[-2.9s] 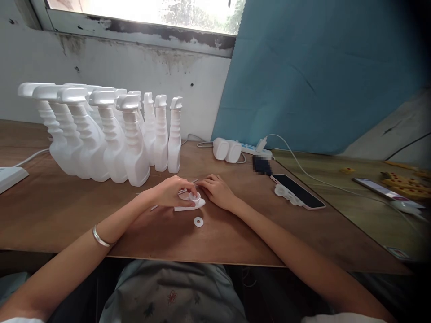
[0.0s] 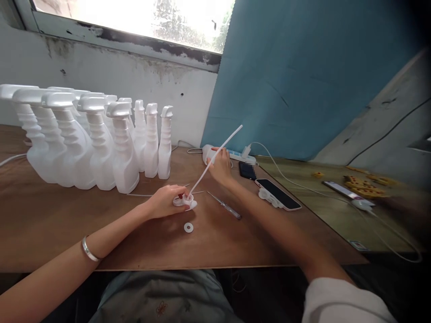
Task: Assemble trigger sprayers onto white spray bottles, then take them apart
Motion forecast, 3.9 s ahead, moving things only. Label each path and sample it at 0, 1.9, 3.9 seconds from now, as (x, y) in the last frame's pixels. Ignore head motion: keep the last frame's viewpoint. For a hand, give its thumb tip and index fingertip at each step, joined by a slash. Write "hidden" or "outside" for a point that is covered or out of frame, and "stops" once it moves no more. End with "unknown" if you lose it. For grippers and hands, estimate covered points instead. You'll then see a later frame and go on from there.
white trigger sprayer head: (187, 202) (186, 198) (179, 194)
thin white dip tube: (215, 157) (197, 178) (214, 161)
white plastic spray bottle: hidden (278, 97) (346, 112)
left hand: (187, 208)/(186, 201) (188, 204)/(185, 193) (182, 199)/(185, 192)
right hand: (209, 157)/(211, 150) (332, 63)/(343, 64) (406, 108)/(415, 117)

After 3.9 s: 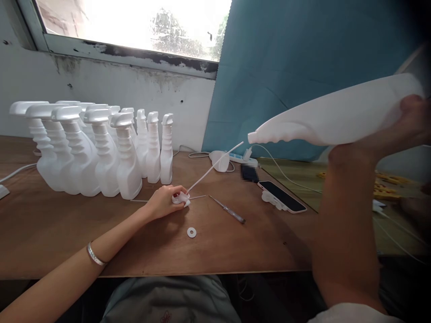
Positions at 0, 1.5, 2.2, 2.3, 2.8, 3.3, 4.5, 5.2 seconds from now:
white trigger sprayer head: (181, 199) (159, 176) (160, 183) (160, 183) (165, 187) (160, 181) stops
thin white dip tube: (215, 165) hidden hidden hidden hidden hidden (177, 176) hidden
white plastic spray bottle: (340, 115) (212, 166) (207, 173) (207, 174) (209, 176) (205, 174) (214, 173) (208, 173)
left hand: (184, 204)/(186, 197) (166, 169)/(160, 167) (172, 179)/(170, 179) (172, 179)/(169, 179) (178, 185)/(172, 184) (173, 178)/(167, 177) (171, 177)/(169, 177) (175, 180)/(168, 180)

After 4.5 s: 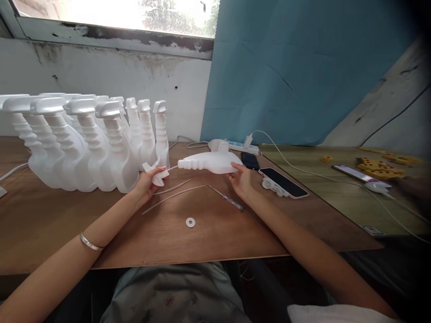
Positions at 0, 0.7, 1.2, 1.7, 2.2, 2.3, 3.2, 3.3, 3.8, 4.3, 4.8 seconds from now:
white trigger sprayer head: (156, 175) (157, 175) (157, 174) (157, 171) (155, 170) (155, 170) (159, 166) (161, 166) (152, 168) (157, 166) (168, 178)
white plastic spray bottle: (212, 162) (205, 163) (205, 160) (206, 163) (205, 164) (205, 164) (207, 167) (207, 170) (204, 161) (208, 164) (207, 175)
left hand: (167, 168)/(165, 168) (171, 172)/(164, 172) (170, 170)/(166, 170) (170, 168)/(165, 165) (170, 169)/(163, 164) (170, 170)/(162, 164) (175, 173)/(165, 165) (177, 178)/(166, 166) (167, 167)/(159, 163) (175, 173)/(162, 164) (181, 185)/(172, 175)
right hand: (231, 164)/(235, 162) (222, 169)/(229, 159) (228, 165)/(231, 155) (236, 159)/(234, 161) (230, 160)/(232, 163) (233, 160)/(232, 163) (233, 159)/(235, 164) (231, 160)/(232, 166) (223, 170)/(225, 161) (230, 161)/(230, 165) (225, 162)/(224, 173)

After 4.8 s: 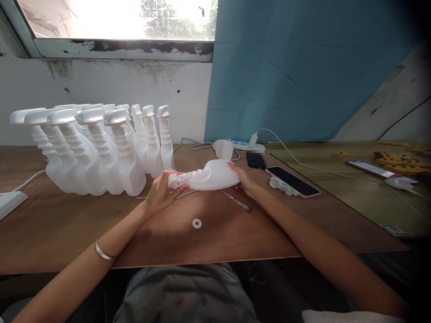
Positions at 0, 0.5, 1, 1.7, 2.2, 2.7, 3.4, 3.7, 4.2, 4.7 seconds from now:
white trigger sprayer head: (172, 180) (162, 174) (170, 175) (164, 171) (200, 94) (187, 103) (178, 111) (172, 105) stops
white plastic spray bottle: (211, 176) (207, 163) (211, 170) (212, 175) (196, 147) (180, 152) (177, 155) (167, 153) stops
white plastic spray bottle: (130, 165) (130, 165) (130, 165) (130, 165) (130, 165) (130, 165) (127, 157) (135, 152) (160, 190) (130, 225)
white trigger sprayer head: (116, 118) (116, 118) (116, 118) (116, 118) (116, 118) (116, 118) (126, 114) (136, 101) (183, 117) (197, 103)
left hand: (186, 187)/(176, 177) (175, 170)/(171, 172) (183, 183)/(169, 174) (179, 171)/(171, 171) (131, 152)/(119, 143) (136, 157)/(114, 143) (139, 158)/(125, 148) (148, 158)/(134, 146) (171, 184)/(175, 172) (149, 184)/(169, 205)
right hand: (229, 162)/(228, 174) (228, 167)/(231, 154) (231, 162)/(225, 171) (174, 183)/(171, 163) (190, 114)/(199, 113) (179, 106)/(187, 113) (174, 124)/(187, 118) (154, 133)/(161, 128) (171, 118)/(172, 136) (202, 97)/(182, 122)

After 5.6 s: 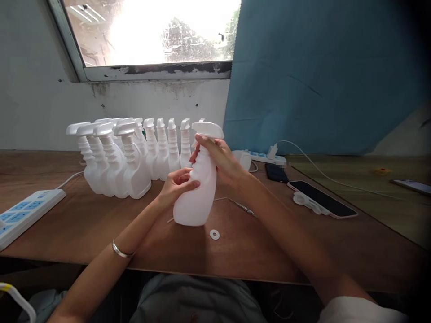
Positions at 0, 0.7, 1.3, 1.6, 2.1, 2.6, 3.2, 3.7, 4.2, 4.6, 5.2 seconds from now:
white plastic spray bottle: (198, 188) (190, 181) (189, 183) (191, 182) (191, 187) (205, 190) (203, 200) (194, 181) (193, 180) (188, 175) (193, 178)
white trigger sprayer head: (207, 130) (206, 134) (201, 134) (190, 128) (199, 133) (212, 131) (200, 134) (215, 130) (208, 123) (202, 118) (209, 127)
left hand: (198, 183)/(197, 176) (197, 178)/(189, 168) (197, 178)/(190, 169) (196, 176)/(189, 168) (200, 181)/(194, 171) (196, 212)/(209, 183) (202, 196)/(204, 183) (203, 190)/(186, 172) (203, 189)/(190, 177) (200, 184)/(186, 174) (203, 189)/(190, 177)
right hand: (198, 135)/(197, 151) (189, 147)/(193, 149) (192, 149)/(194, 144) (199, 139)/(192, 144) (192, 148)/(201, 138) (204, 134)/(206, 141) (206, 137)/(202, 144) (202, 139)/(209, 143) (215, 123)/(204, 141) (211, 128)/(201, 134) (206, 131)/(205, 145)

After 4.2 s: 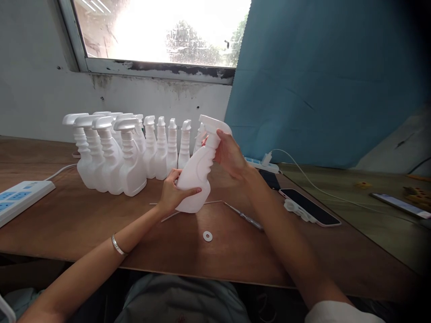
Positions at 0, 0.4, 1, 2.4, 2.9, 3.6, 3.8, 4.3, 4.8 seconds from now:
white plastic spray bottle: (195, 180) (192, 175) (195, 178) (193, 205) (191, 177) (196, 196) (192, 191) (156, 169) (155, 170)
white trigger sprayer head: (215, 126) (210, 121) (216, 130) (216, 134) (210, 135) (215, 134) (211, 132) (153, 118) (152, 123)
left hand: (200, 190)/(187, 177) (198, 186)/(185, 174) (200, 191)/(188, 177) (193, 197)/(200, 188) (199, 189)/(185, 178) (201, 204)/(200, 185) (196, 196)/(198, 181) (131, 148)/(130, 143) (144, 154)/(141, 145)
right hand: (219, 126)/(206, 143) (215, 131)/(203, 136) (209, 133)/(206, 147) (208, 143)/(204, 146) (201, 140)/(199, 143) (201, 140)/(199, 140) (198, 134)/(196, 138) (147, 124)/(149, 130) unknown

